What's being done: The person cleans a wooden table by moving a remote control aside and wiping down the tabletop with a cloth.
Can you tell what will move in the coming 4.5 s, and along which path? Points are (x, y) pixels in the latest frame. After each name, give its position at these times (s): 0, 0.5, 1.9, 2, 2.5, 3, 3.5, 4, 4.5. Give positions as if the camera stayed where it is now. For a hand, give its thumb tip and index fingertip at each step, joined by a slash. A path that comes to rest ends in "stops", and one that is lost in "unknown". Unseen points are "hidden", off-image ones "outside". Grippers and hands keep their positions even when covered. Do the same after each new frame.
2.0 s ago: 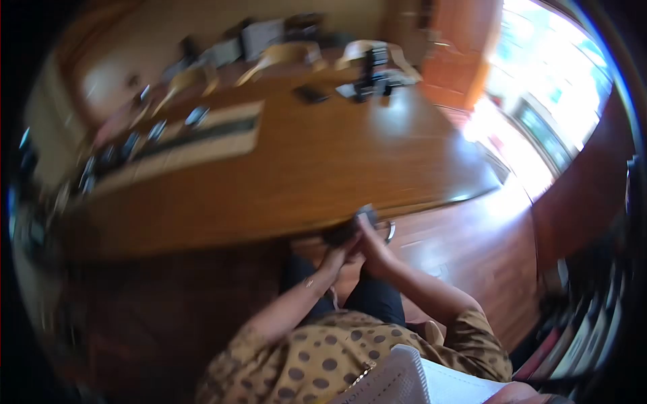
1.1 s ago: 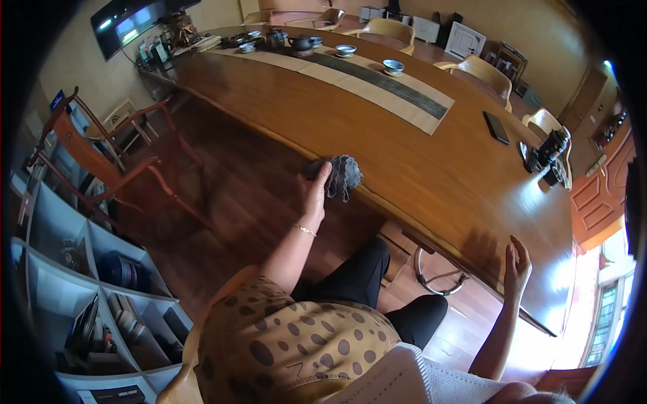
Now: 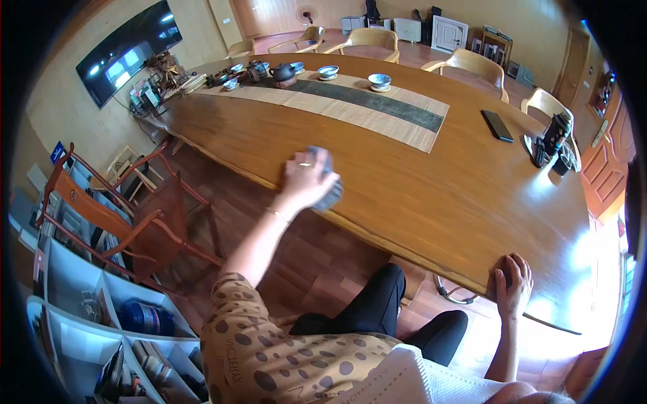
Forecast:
gray cleaning cloth: (322, 180) (309, 143) (414, 162) (428, 178) (465, 154) (472, 129) (545, 209) (579, 306) (494, 180)
left hand: (333, 177)/(323, 150) (319, 136)/(307, 121) (430, 168)/(422, 135) (442, 187)/(442, 151) (480, 157)/(472, 129) (485, 127)/(470, 109) (555, 216)/(552, 186) (582, 319)/(592, 294) (507, 187)/(502, 160)
right hand: (500, 273)/(511, 259) (506, 283)/(517, 260) (506, 284)/(517, 262) (507, 283)/(518, 262) (508, 283)/(518, 262) (512, 280)/(518, 258) (516, 287)/(524, 264) (509, 285)/(516, 266) (529, 279)/(536, 268)

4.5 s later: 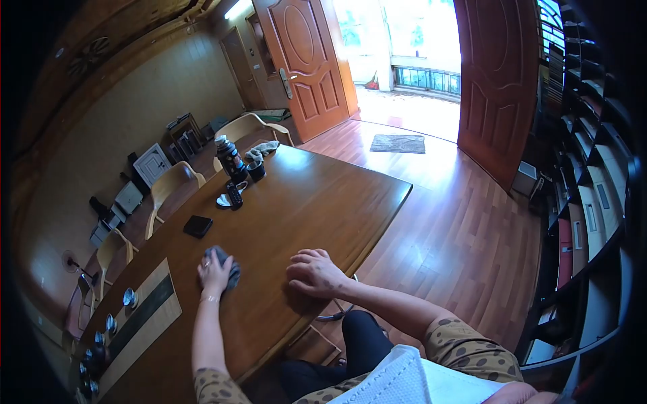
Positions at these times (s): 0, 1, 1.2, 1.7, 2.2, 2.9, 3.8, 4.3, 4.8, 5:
gray cleaning cloth: (222, 268) outside (202, 381) (262, 351) (287, 327) (275, 315) (304, 228) (234, 309) (350, 188) (260, 245)
left hand: (231, 259)/(211, 249) outside (205, 373)/(180, 368) (215, 362)/(207, 355) (185, 398)/(175, 401) (186, 391)/(172, 385) (187, 391)/(178, 387) unknown
right hand: (294, 286)/(291, 272) (289, 284)/(293, 266) (289, 287)/(292, 266) (240, 355)/(229, 328) (291, 335)/(273, 314) (263, 328)/(252, 305) (287, 237)/(295, 219) (226, 322)/(213, 303) (333, 191)/(345, 175) (247, 253)/(252, 239)

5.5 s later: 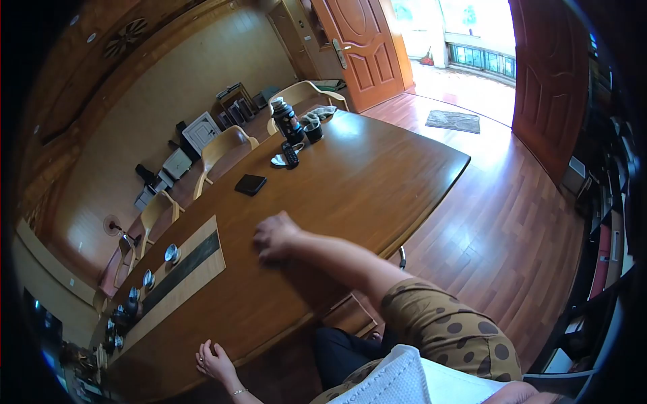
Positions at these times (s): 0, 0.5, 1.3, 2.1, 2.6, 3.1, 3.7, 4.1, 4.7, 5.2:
gray cleaning cloth: (271, 242) (443, 155) (302, 187) (342, 196) (451, 162) (440, 192) (350, 290) (300, 330) (298, 278) (199, 367)
left hand: (217, 346)/(208, 343) (214, 347)/(208, 345) (216, 348)/(209, 343) (217, 346)/(209, 342) (216, 346)/(209, 343) (215, 343)/(210, 343) (216, 342)/(210, 343) (240, 340)/(232, 323) (316, 291)/(297, 273) (197, 364)/(189, 354)
right hand: (263, 259)/(261, 243) (420, 152)/(431, 137) (287, 196)/(294, 175) (328, 211)/(326, 189) (440, 157)/(463, 145) (435, 182)/(448, 181) (350, 276)/(341, 279) (300, 349)/(293, 330) (320, 304)/(305, 272) (322, 286)/(311, 263)

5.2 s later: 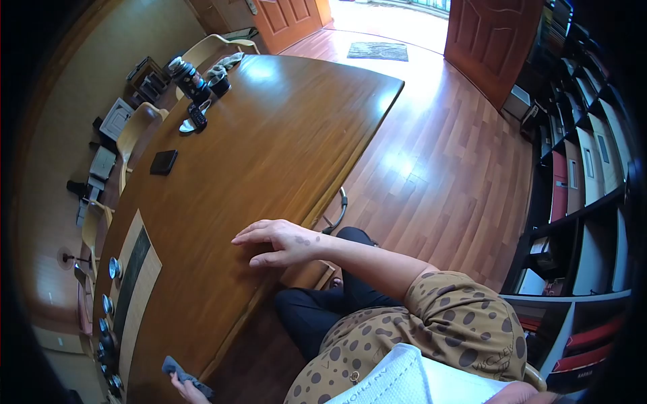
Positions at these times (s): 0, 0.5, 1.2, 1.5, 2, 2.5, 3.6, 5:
gray cleaning cloth: (185, 378) (222, 275) (161, 378) (200, 282) (199, 329) (201, 304) (158, 340) (187, 270)
left hand: (182, 376)/(171, 369) (246, 292)/(224, 268) (164, 363)/(155, 370) (232, 289)/(199, 273) (215, 335)/(194, 324) (224, 307)/(199, 297) (170, 331)/(152, 333) (212, 280)/(192, 261)
right hand: (255, 266)/(236, 242) (255, 270)/(240, 250) (276, 209)/(276, 193) (275, 208)/(276, 195) stops

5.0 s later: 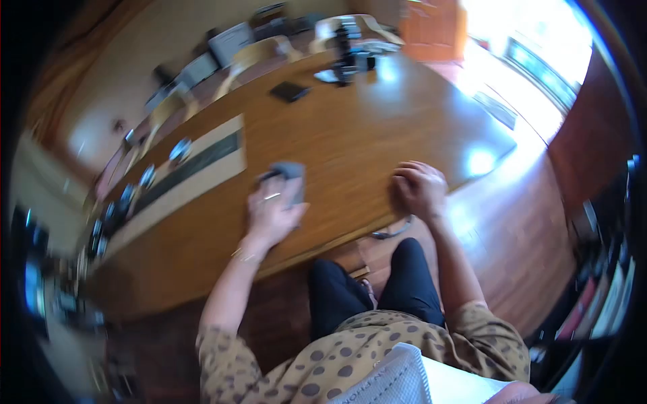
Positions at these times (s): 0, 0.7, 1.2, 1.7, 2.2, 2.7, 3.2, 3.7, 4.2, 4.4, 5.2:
gray cleaning cloth: (285, 184) (149, 251) (146, 292) (160, 269) (157, 265) (155, 267) (189, 218) (131, 241) (107, 255) (101, 267) (96, 282)
left hand: (302, 206)/(296, 179) (159, 240)/(147, 243) (155, 279)/(143, 285) (176, 269)/(158, 263) (175, 270)/(157, 260) (171, 269)/(157, 261) (203, 223)/(193, 203) (138, 242)/(133, 236) (111, 258)/(108, 252) (105, 271)/(102, 265) (99, 284)/(96, 279)
right hand: (400, 178)/(401, 173) (399, 178)/(399, 174) (401, 178)/(400, 161) (391, 183)/(383, 157) (382, 184)/(379, 158) (286, 189)/(281, 164) (241, 191)/(250, 172) (243, 190)/(251, 171) (152, 267)/(152, 250) stops

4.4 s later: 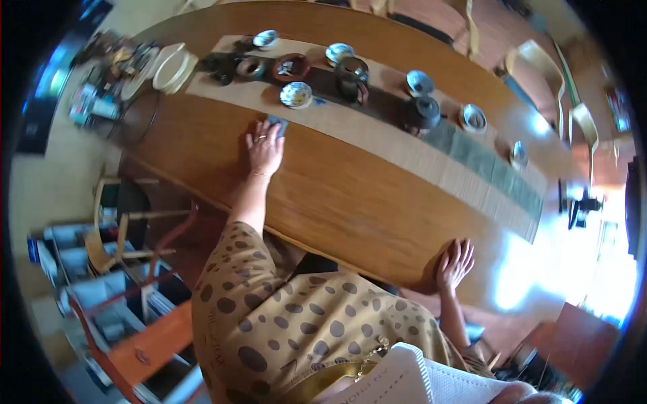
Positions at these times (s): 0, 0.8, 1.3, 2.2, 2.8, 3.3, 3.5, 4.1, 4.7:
gray cleaning cloth: (273, 128) (235, 140) (257, 142) (258, 160) (259, 159) (334, 181) (410, 250) (237, 185) (381, 262)
left hand: (280, 139)/(275, 126) (245, 149)/(237, 135) (267, 160)/(261, 135) (262, 162)/(266, 138) (194, 177)/(191, 165) (188, 160)/(183, 150) (189, 163)/(182, 153) (187, 170)/(182, 164) (190, 168)/(183, 162)
right hand: (447, 254)/(459, 241) (449, 254)/(460, 243) (448, 255)/(460, 246) (323, 187)/(345, 182) (226, 153)/(254, 138) (317, 178)/(325, 166) (402, 234)/(423, 233) (217, 195)/(226, 177) (374, 249)/(395, 249)

